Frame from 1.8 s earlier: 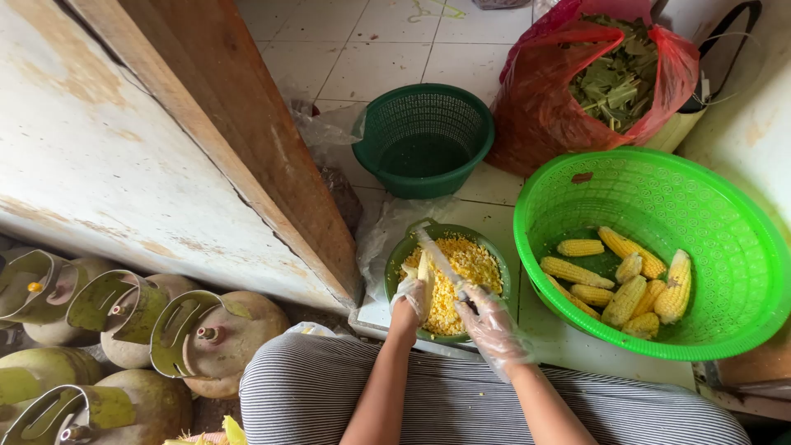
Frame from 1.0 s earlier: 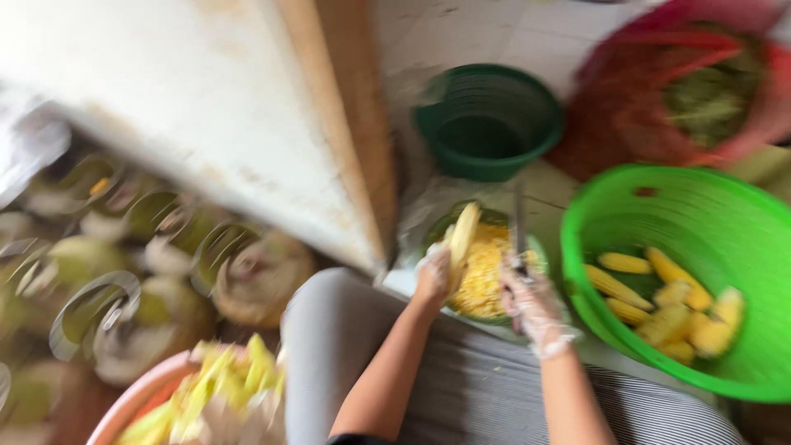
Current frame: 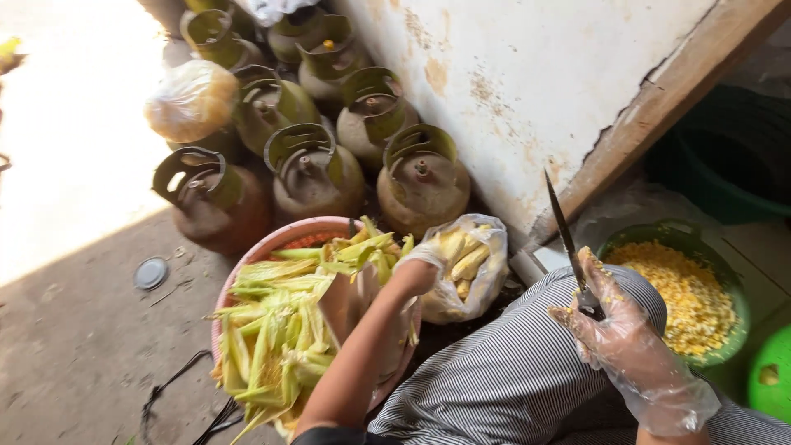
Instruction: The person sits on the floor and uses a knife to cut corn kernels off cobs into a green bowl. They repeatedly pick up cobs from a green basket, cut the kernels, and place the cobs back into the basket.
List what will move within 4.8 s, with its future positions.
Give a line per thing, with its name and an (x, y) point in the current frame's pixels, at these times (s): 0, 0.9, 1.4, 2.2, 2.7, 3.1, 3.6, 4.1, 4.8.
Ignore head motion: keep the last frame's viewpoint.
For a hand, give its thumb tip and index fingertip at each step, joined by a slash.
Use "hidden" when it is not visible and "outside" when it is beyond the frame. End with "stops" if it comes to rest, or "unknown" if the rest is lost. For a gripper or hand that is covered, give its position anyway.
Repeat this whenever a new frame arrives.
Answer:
kitchen knife: (569, 245) (607, 263) (608, 266) outside outside outside outside outside (649, 288)
yellow ear of corn: outside outside outside outside outside outside outside outside (660, 267)
left hand: (442, 263)/(445, 259) (457, 292)/(453, 286) (466, 280)/(466, 271) (627, 238)/(650, 221) outside outside outside outside (636, 248)/(654, 261)
right hand: (561, 324)/(582, 258) (597, 348)/(604, 289) (599, 338)/(616, 287) outside outside outside outside outside (676, 355)/(684, 322)

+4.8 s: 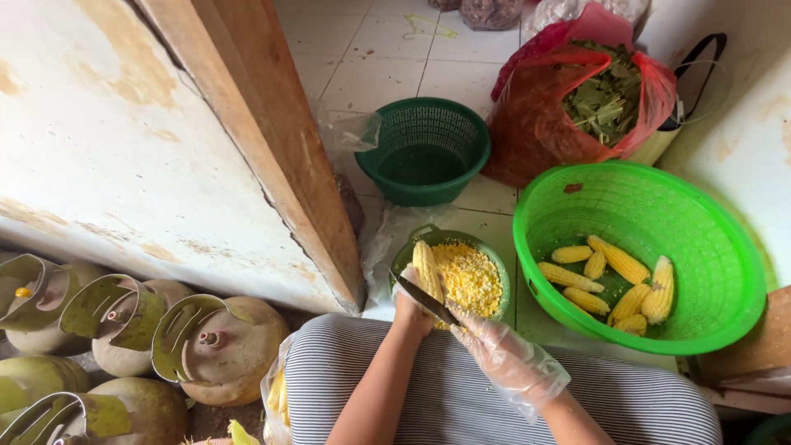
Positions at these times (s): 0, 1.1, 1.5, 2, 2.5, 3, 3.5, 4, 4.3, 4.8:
kitchen knife: (428, 302) (435, 291) (427, 300) (427, 298) (428, 290) (416, 289) (430, 280) (423, 277) (417, 298) (417, 296)
yellow ear of corn: (428, 274) (430, 284) (434, 285) (436, 286) (437, 293) (435, 294) (439, 311) (433, 284) stops
left hand: (413, 266)/(431, 264) (420, 273)/(432, 282) (417, 273)/(432, 277) (423, 275)/(434, 285) (425, 285)/(436, 292) (418, 284)/(428, 294) (423, 297)/(435, 307) (415, 281)/(425, 286) stops
right hand: (478, 332)/(460, 309) (469, 322)/(461, 303) (456, 328)/(456, 310) (465, 324)/(450, 310) (450, 317)/(446, 302) (443, 317)/(443, 309) (446, 298)/(445, 298) (446, 305)/(445, 294) (455, 315)/(443, 317) (445, 324)/(444, 320)

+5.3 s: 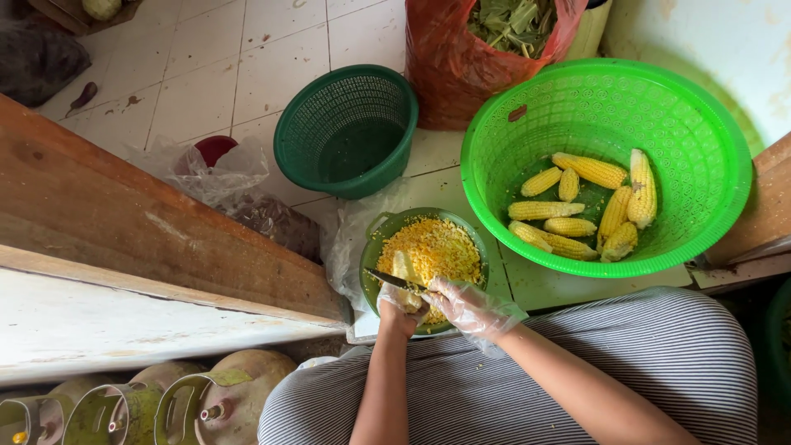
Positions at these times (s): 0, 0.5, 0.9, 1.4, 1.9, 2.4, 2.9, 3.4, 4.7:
kitchen knife: (400, 283) (407, 267) (420, 252) (396, 289) (398, 296) (397, 288) (401, 284) (402, 277) (410, 264)
yellow ear of corn: (404, 279) (416, 287) (411, 282) (401, 272) (403, 278) (405, 276) (411, 279) (422, 292) (426, 294)
left hand: (393, 272)/(412, 278) (405, 278)/(427, 283) (402, 273)/(412, 275) (388, 257)/(413, 258) (384, 267)/(404, 264) (397, 270)/(414, 274) (409, 278)/(420, 285) (406, 280)/(425, 285) (412, 281)/(432, 285)
right hand: (433, 297)/(431, 293) (435, 265)/(429, 269) (437, 272)/(444, 256) (444, 307)/(426, 301) (435, 308)/(433, 303) (440, 284)/(432, 292) (432, 296)/(427, 288) (427, 283)/(426, 289) (433, 270)/(437, 286)

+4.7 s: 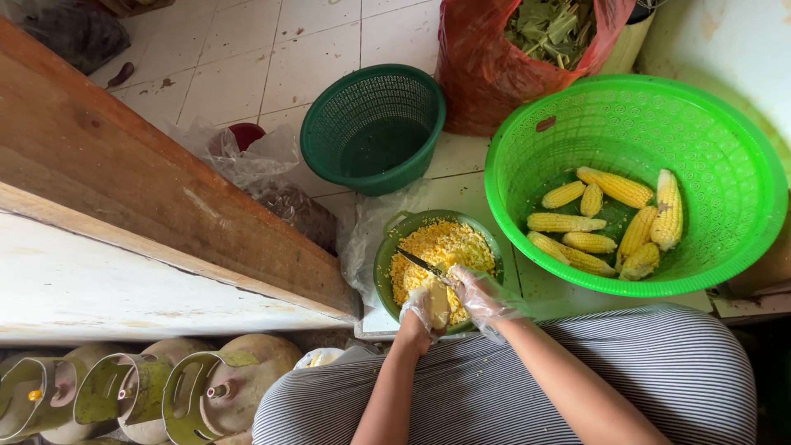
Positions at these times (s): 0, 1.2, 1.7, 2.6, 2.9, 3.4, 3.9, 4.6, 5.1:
kitchen knife: (424, 265) (409, 293) (412, 285) (443, 255) (442, 250) (437, 249) (420, 271) (417, 293) (411, 295)
yellow ear of corn: (438, 297) (420, 272) (427, 280) (420, 262) (422, 259) (414, 266) (419, 259) (420, 270) (416, 269)
left hand: (425, 282)/(444, 288) (404, 269)/(428, 273) (427, 275)/(426, 293) (425, 273)/(430, 267) (428, 273)/(431, 266) (414, 265)/(425, 259) (416, 259)/(430, 253) (408, 260)/(425, 254) (406, 261)/(427, 252)
right hand: (446, 272)/(449, 289) (448, 313)/(439, 300) (447, 279)/(439, 292) (444, 295)/(449, 285) (443, 290)/(449, 287) (461, 280)/(448, 280) (483, 290)/(455, 282) (463, 310)/(450, 299) (456, 313)/(453, 295)

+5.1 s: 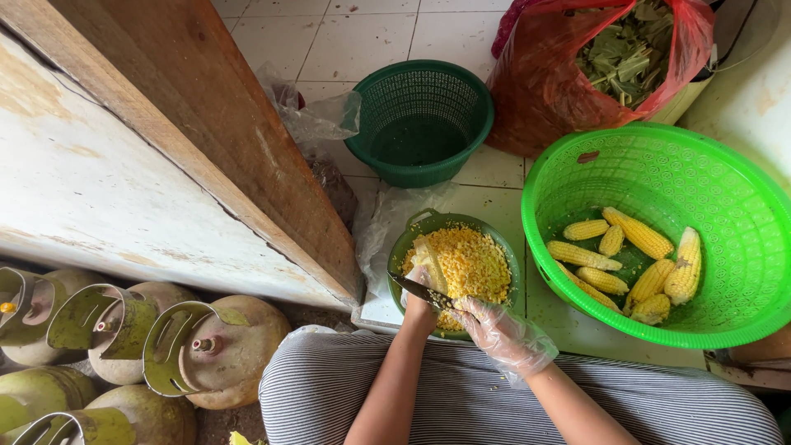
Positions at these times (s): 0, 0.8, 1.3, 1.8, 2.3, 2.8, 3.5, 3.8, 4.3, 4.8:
kitchen knife: (424, 292) (420, 290) (427, 282) (433, 272) (422, 274) (441, 259) (419, 290) (411, 295) (422, 287) (408, 291)
yellow ear of corn: (428, 268) (432, 277) (432, 272) (443, 281) (428, 276) (450, 303) (421, 266) (417, 275) stops
left hand: (421, 258)/(441, 254) (425, 265)/(441, 270) (439, 281)/(439, 278) (436, 277)/(447, 285) (417, 268)/(432, 281) (432, 282)/(446, 291) (414, 262)/(429, 265) (409, 260)/(426, 262) (409, 259)/(427, 267) (403, 261)/(423, 266)
right hand: (463, 319)/(468, 301) (451, 313)/(449, 300) (477, 308)/(456, 294) (456, 292)/(455, 269) (452, 299)/(447, 276) (461, 288)/(467, 274) (447, 315)/(453, 297) (444, 329)/(437, 318) (443, 318)/(443, 315) (433, 321)/(436, 314)

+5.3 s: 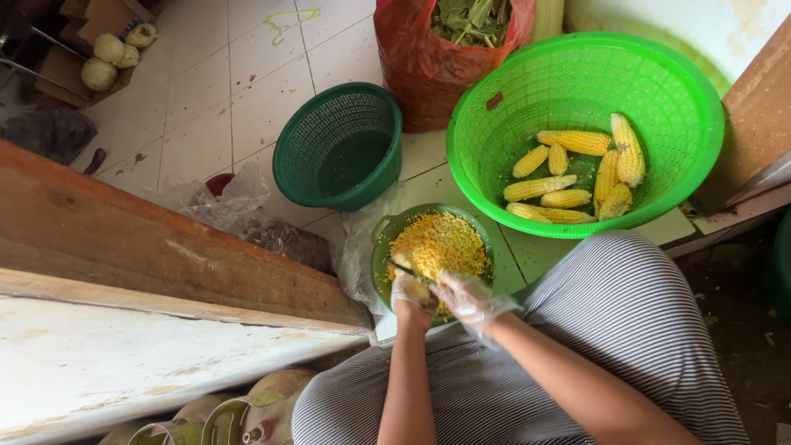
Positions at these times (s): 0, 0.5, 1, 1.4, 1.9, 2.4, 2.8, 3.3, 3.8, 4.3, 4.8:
kitchen knife: (413, 273) (407, 291) (414, 279) (413, 272) (413, 273) (423, 254) (420, 260) (406, 299) (409, 285) (412, 282) (416, 272)
yellow ear of corn: (409, 279) (404, 276) (409, 279) (417, 281) (419, 280) (441, 288) (425, 272) (403, 274) (413, 270) (413, 271) (425, 272)
left hand: (399, 265)/(417, 271) (395, 267)/(412, 266) (405, 269)/(421, 277) (409, 268)/(427, 278) (408, 267)/(426, 277) (432, 274)/(452, 278) (420, 266)/(439, 269) (390, 270)/(407, 263) (406, 266)/(424, 267) (407, 269)/(421, 272) (416, 268)/(436, 275)
right hand: (443, 270)/(430, 274) (441, 305)/(440, 302) (440, 291)/(443, 291) (447, 265)/(435, 272) (436, 284)/(434, 277) (441, 268)/(443, 259) (434, 270)/(443, 253) (444, 313)/(443, 302) (448, 302)/(449, 297) (440, 306)/(434, 301) (445, 282)/(447, 272)

